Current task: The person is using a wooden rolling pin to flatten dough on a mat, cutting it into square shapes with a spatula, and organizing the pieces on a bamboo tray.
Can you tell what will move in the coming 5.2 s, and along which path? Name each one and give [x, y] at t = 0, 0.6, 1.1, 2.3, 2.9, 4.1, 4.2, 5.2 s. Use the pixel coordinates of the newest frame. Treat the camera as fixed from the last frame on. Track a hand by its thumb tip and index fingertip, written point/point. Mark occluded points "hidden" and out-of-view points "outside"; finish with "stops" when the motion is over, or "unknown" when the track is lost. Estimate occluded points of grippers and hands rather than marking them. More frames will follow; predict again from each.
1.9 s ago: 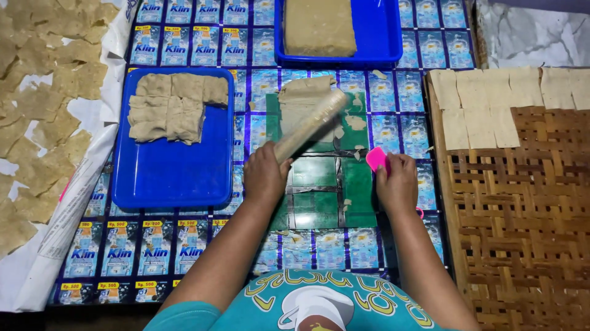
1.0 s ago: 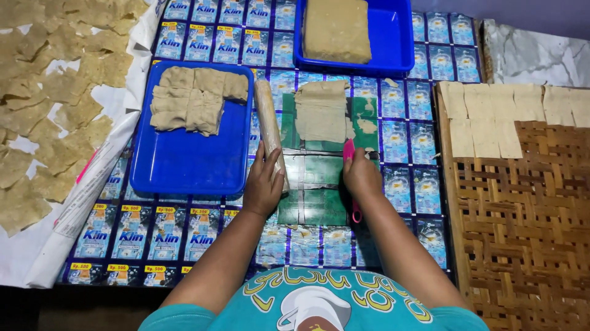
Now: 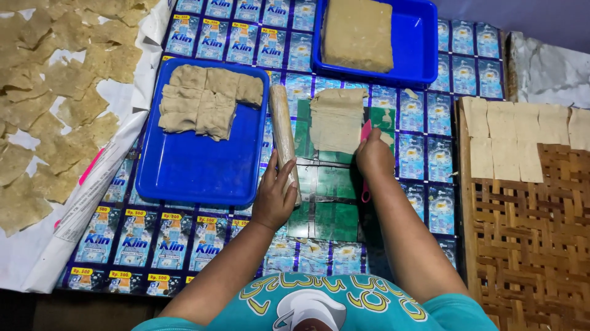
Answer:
pink plastic spatula: [365, 145] [342, 154] [321, 166] [339, 121] [396, 131] [347, 118] [344, 118] [380, 138]
right hand: [365, 141]/[372, 140] [342, 152]/[349, 150] [320, 167]/[327, 164] [338, 120]/[342, 116] [389, 133]/[393, 132] [343, 124]/[345, 118] [339, 124]/[341, 118] [381, 141]/[373, 137]

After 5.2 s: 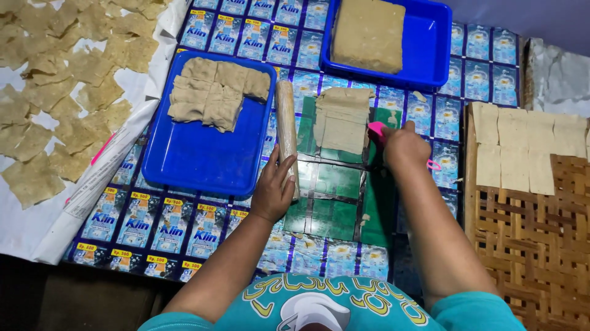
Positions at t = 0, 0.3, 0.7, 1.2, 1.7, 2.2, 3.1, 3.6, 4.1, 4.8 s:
pink plastic spatula: [389, 136] [396, 129] [387, 163] [378, 161] [410, 151] [395, 145] [369, 140] [362, 143] [373, 172] [310, 179]
right hand: [390, 138]/[383, 134] [397, 131]/[402, 130] [387, 173]/[390, 167] [380, 171]/[383, 163] [415, 160]/[416, 153] [398, 148]/[398, 151] [369, 144]/[371, 143] [362, 146]/[366, 147] [368, 175]/[371, 184] [322, 197]/[311, 175]

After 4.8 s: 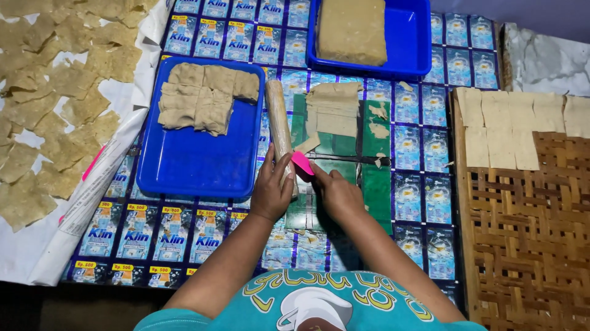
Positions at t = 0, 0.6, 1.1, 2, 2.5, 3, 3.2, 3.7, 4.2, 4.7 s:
pink plastic spatula: [309, 170] [373, 161] [369, 134] [372, 146] stops
cut rectangular dough piece: [336, 125] [336, 125] [339, 113] [343, 130] [401, 182] [552, 145] [555, 132] [540, 144] [543, 147] [547, 149]
left hand: [290, 175]/[292, 154] [284, 172]/[293, 154] [351, 143]/[342, 121] [330, 116]/[326, 114] [379, 176]/[373, 180] [386, 207]/[387, 193] [386, 204]/[387, 191] [387, 205]/[390, 196] stops
right hand: [323, 186]/[310, 166] [385, 170]/[370, 163] [380, 135]/[379, 139] [371, 135]/[349, 136] [427, 183]/[419, 178] [584, 145]/[575, 138] [571, 140]/[573, 134] [558, 161]/[561, 156] [562, 161]/[563, 156] [556, 176]/[560, 169]

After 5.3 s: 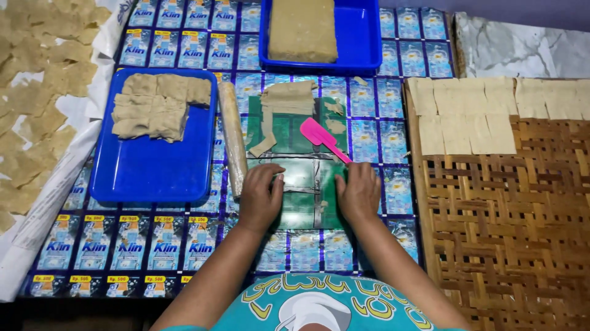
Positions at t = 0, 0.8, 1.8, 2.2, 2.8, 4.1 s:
wooden rolling pin: [233, 140] [233, 140] [233, 140] [233, 140] [233, 140] [234, 158]
pink plastic spatula: [326, 142] [290, 146] [336, 95] [341, 95] [330, 117] [366, 161]
flattened dough sheet: [287, 100] [287, 100] [289, 91] [289, 89] [281, 96] [271, 98]
left hand: [282, 176]/[285, 170] [242, 174]/[244, 159] [264, 90]/[267, 74] [274, 98]/[280, 89] [275, 118]/[271, 93] [234, 196]/[215, 163]
right hand: [337, 179]/[348, 168] [312, 152]/[300, 147] [342, 104]/[339, 102] [351, 106]/[346, 98] [339, 141]/[337, 120] [346, 176]/[351, 155]

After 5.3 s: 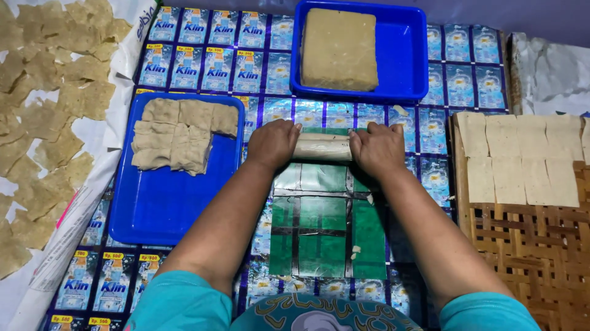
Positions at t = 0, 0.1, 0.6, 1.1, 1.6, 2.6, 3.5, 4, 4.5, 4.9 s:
wooden rolling pin: [323, 149] [322, 148] [321, 157] [321, 167] [320, 173] [320, 140] [314, 165] [317, 183] [314, 162] [313, 150]
left hand: [301, 128]/[288, 135] [295, 124]/[287, 134] [288, 133]/[284, 147] [289, 141]/[283, 155] [286, 158]/[284, 151] [286, 102]/[272, 81] [279, 155]/[276, 134] [285, 183]/[278, 160] [280, 143]/[275, 120] [276, 118]/[267, 92]
right hand: [348, 134]/[362, 141] [348, 133]/[360, 138] [353, 142]/[359, 150] [353, 150]/[356, 154] [356, 162]/[360, 138] [352, 110]/[360, 83] [346, 150]/[352, 127] [349, 176]/[360, 150] [346, 141]/[348, 112] [342, 118]/[347, 87]

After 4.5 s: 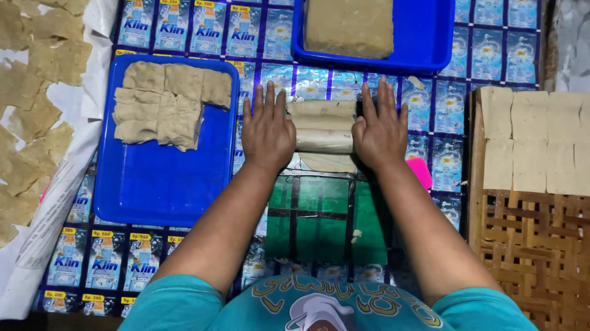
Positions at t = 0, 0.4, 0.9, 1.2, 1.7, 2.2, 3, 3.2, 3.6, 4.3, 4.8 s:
wooden rolling pin: [324, 141] [323, 126] [323, 126] [324, 144] [324, 168] [324, 157] [327, 128] [325, 142] [325, 176] [279, 175] [275, 181]
pink plastic spatula: [421, 175] [421, 175] [421, 175] [421, 175] [421, 175] [421, 175] [421, 175] [421, 175] [421, 175] [427, 201] [367, 217]
left hand: [288, 118]/[283, 92] [285, 89]/[275, 59] [286, 102]/[281, 69] [294, 134]/[290, 109] [292, 183]/[286, 157] [303, 162]/[288, 132] [300, 95]/[290, 64] [300, 123]/[293, 93] [301, 182]/[295, 156] [280, 219]/[253, 189] [287, 228]/[288, 207]
right hand: [361, 119]/[365, 85] [358, 92]/[365, 56] [354, 102]/[364, 70] [352, 134]/[365, 106] [349, 179]/[366, 151] [345, 159]/[369, 131] [351, 94]/[373, 65] [346, 122]/[363, 94] [341, 191]/[365, 163] [420, 215]/[433, 210] [365, 231]/[369, 235]

